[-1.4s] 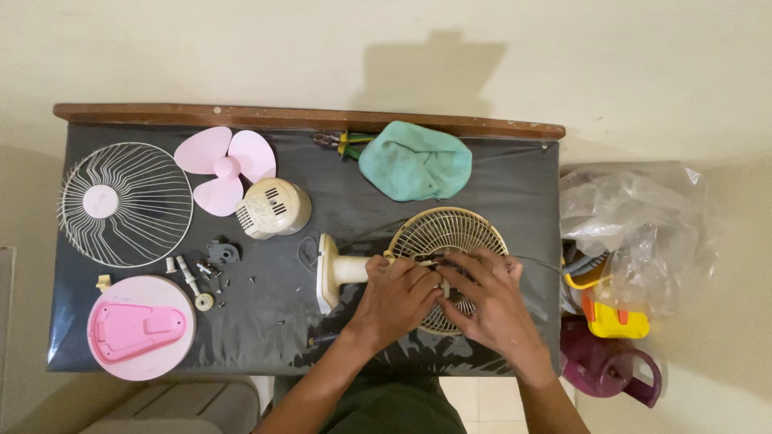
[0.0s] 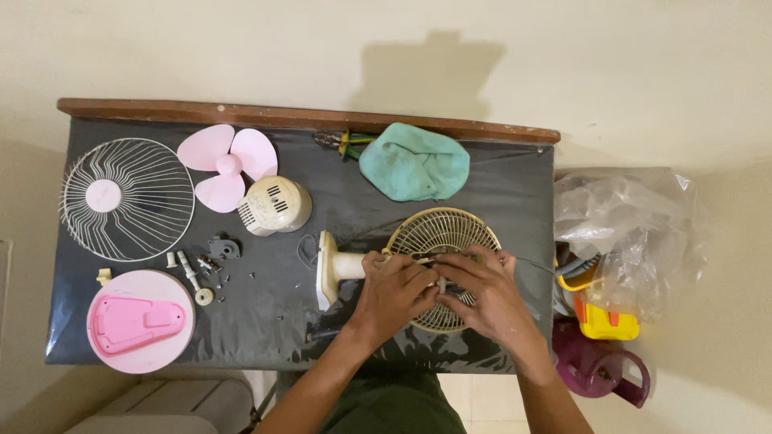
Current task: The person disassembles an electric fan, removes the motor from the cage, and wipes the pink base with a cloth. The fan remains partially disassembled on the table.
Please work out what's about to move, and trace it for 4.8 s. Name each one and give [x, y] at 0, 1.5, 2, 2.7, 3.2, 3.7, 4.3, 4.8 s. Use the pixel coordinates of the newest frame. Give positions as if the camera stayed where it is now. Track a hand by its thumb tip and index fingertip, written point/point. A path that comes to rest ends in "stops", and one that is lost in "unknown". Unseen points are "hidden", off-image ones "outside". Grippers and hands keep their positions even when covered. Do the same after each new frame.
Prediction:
small round off-white gear: hidden hidden hidden hidden [446, 263] [434, 267] [367, 271] [265, 313]
left hand: [436, 292]/[436, 276] [418, 317]/[420, 304] [423, 312]/[420, 298] [425, 311]/[422, 296] [391, 324]/[388, 303] [413, 293]/[414, 264] [328, 307]/[324, 288] [208, 344]/[205, 319]
right hand: [439, 300]/[438, 268] [439, 300]/[438, 267] [436, 299]/[440, 261] [439, 293]/[443, 258] [431, 307]/[442, 270] [419, 297]/[418, 263] [336, 310]/[336, 274] [221, 344]/[204, 333]

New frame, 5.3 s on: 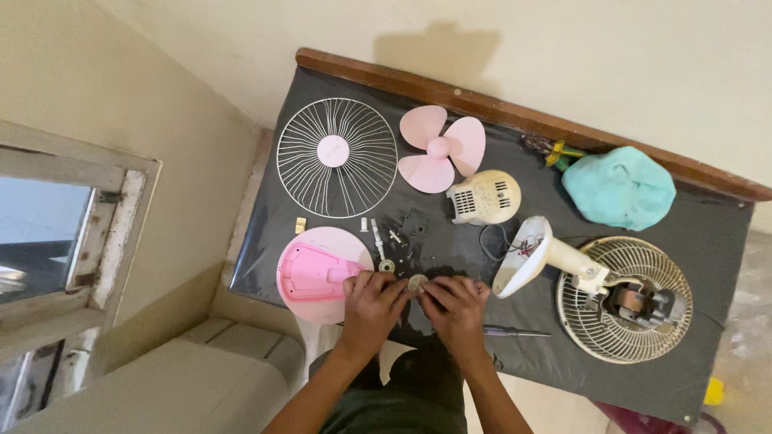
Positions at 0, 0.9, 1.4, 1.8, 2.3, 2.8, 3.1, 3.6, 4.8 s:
cream fan body with motor and rear cage: [609, 292] [609, 292] [609, 292] [609, 292] [609, 292] [609, 292] [610, 287] [590, 281] [605, 299]
small round off-white gear: [417, 285] [420, 270] [427, 270] stops
left hand: [411, 294]/[405, 280] [434, 304]/[440, 283] [499, 342]/[510, 324] [502, 337]/[517, 320] [511, 336]/[522, 322] [562, 332]/[573, 318] [605, 306]/[630, 280] [575, 270]/[580, 262] [596, 328]/[610, 314]
right hand: [422, 295]/[427, 285] [449, 306]/[461, 285] [518, 348]/[521, 330] [527, 346]/[525, 329] [533, 342]/[529, 325] [570, 347]/[574, 325] [671, 338]/[690, 318] [623, 304]/[633, 274] [626, 333]/[637, 322]

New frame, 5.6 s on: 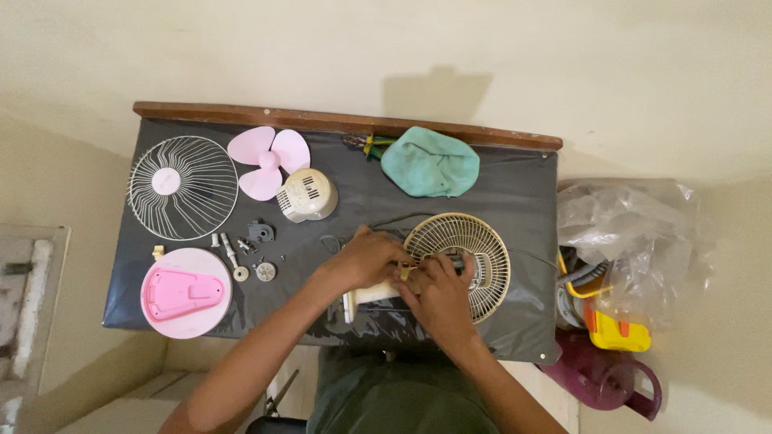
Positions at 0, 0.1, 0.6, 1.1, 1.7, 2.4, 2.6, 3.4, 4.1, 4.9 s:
left hand: [398, 276]/[412, 264] [391, 277]/[408, 271] [389, 279]/[392, 277] [394, 282]/[393, 270] [387, 288]/[403, 269] [372, 287]/[383, 286] [380, 291]/[397, 274] [381, 289]/[399, 278] [381, 290]/[396, 272] [386, 282]/[392, 277]
right hand: [399, 287]/[409, 276] [395, 282]/[406, 276] [394, 283]/[404, 277] [405, 284]/[399, 276] [387, 292]/[413, 263] [409, 281]/[418, 258] [380, 289]/[415, 254] [384, 288]/[413, 255] [386, 292]/[409, 260] [391, 284]/[398, 276]

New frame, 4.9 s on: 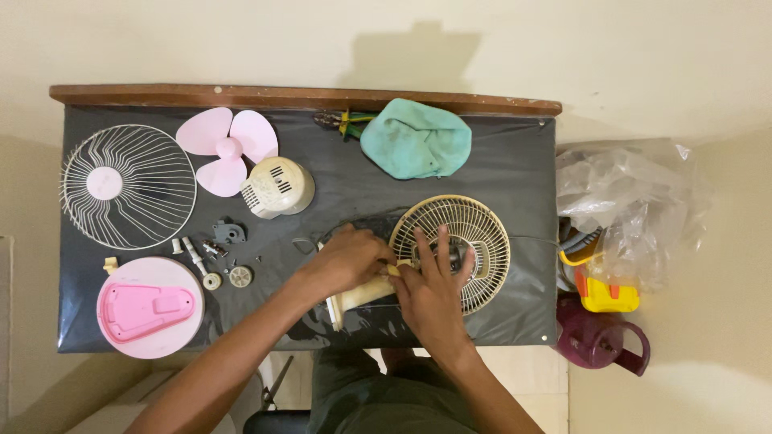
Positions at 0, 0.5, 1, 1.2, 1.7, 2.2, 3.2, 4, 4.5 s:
cream fan body with motor and rear cage: [426, 265] [426, 264] [426, 264] [430, 261] [437, 255] stops
bolt with cream wing knob: [392, 269] [395, 264] [395, 264] [398, 264] [405, 237] stops
small metal nut: hidden hidden hidden hidden hidden hidden [416, 267] [409, 264] [367, 298]
left hand: [385, 275]/[391, 267] [385, 275]/[384, 268] [378, 267]/[391, 259] [380, 271]/[389, 260] [380, 288]/[397, 256] [385, 269]/[399, 248] [402, 312]/[409, 283] [390, 298]/[401, 263] [357, 306]/[359, 293]
right hand: [392, 278]/[398, 267] [405, 281]/[402, 253] [393, 275]/[408, 247] [419, 279]/[422, 255] [413, 291]/[422, 272] [418, 275]/[428, 247] [410, 270]/[397, 267] [407, 268]/[398, 262] [376, 304]/[370, 299]

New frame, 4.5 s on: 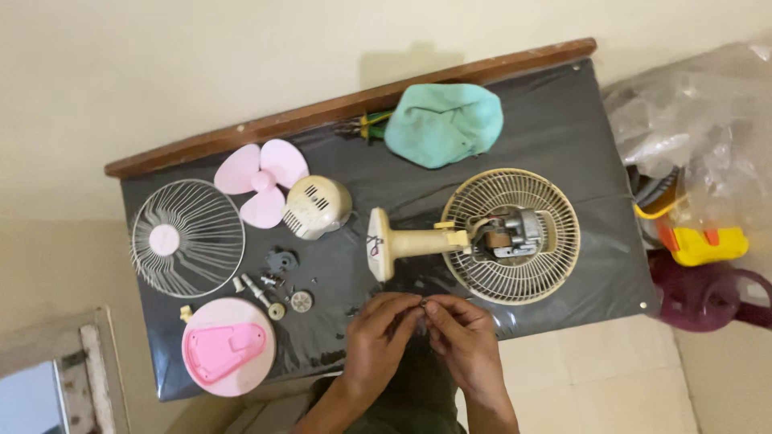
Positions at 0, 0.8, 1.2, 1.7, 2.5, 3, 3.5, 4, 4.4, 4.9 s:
cream fan body with motor and rear cage: [485, 239] [485, 239] [485, 239] [485, 239] [472, 235] [470, 245] [463, 246] [459, 234] stops
bolt with cream wing knob: [444, 225] [444, 225] [444, 225] [444, 225] [444, 225] [423, 229] [422, 229] [427, 205] [462, 255] [507, 343]
small metal nut: [423, 301] [268, 293] [278, 277] stops
left hand: [414, 311]/[413, 297] [272, 305]/[267, 294] [279, 292]/[279, 279] [278, 292]/[277, 272] [423, 327]/[426, 305] [428, 271]/[420, 249] [418, 250]/[421, 246] [421, 275]/[435, 277] [458, 304]/[434, 276] [485, 396]/[480, 356]
right hand: [434, 306]/[427, 302] [287, 299]/[280, 289] [294, 284]/[289, 272] [296, 282]/[288, 268] [437, 269]/[430, 249] [429, 231]/[410, 228] [418, 232]/[410, 228] [427, 201]/[415, 196] [474, 255]/[453, 242] [509, 363]/[518, 341]

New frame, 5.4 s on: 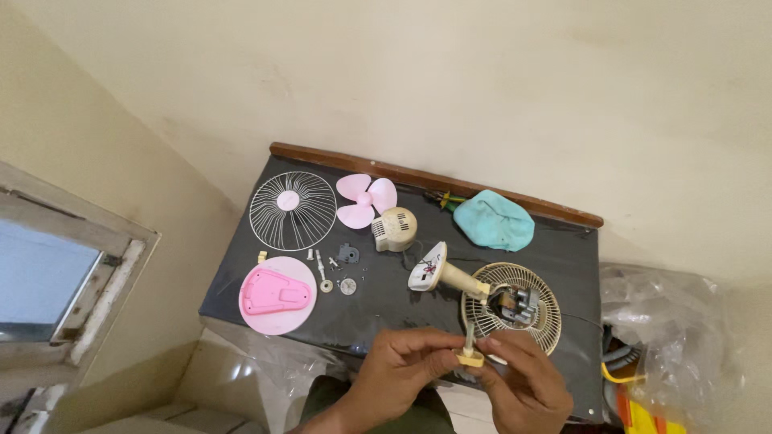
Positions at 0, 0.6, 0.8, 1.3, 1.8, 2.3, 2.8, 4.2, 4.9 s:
cream fan body with motor and rear cage: [497, 299] [497, 299] [497, 299] [497, 299] [497, 299] [497, 299] [489, 285] [488, 298] [490, 298]
bolt with cream wing knob: [469, 350] [376, 346] [364, 326] [355, 276] [355, 276] [350, 262] stops
left hand: [453, 357]/[467, 345] [353, 345]/[361, 328] [342, 327]/[347, 312] [337, 266]/[339, 261] [338, 262]/[342, 258] [353, 265]/[355, 257] [437, 288]/[446, 272] [452, 280]/[462, 267] [463, 291]/[472, 273]
right hand: [476, 366]/[489, 341] [368, 350]/[374, 335] [356, 322]/[360, 312] [349, 270]/[352, 262] [348, 268]/[352, 262] [364, 281]/[368, 270] [469, 293]/[478, 277] [485, 289]/[486, 277] [490, 292]/[491, 280]

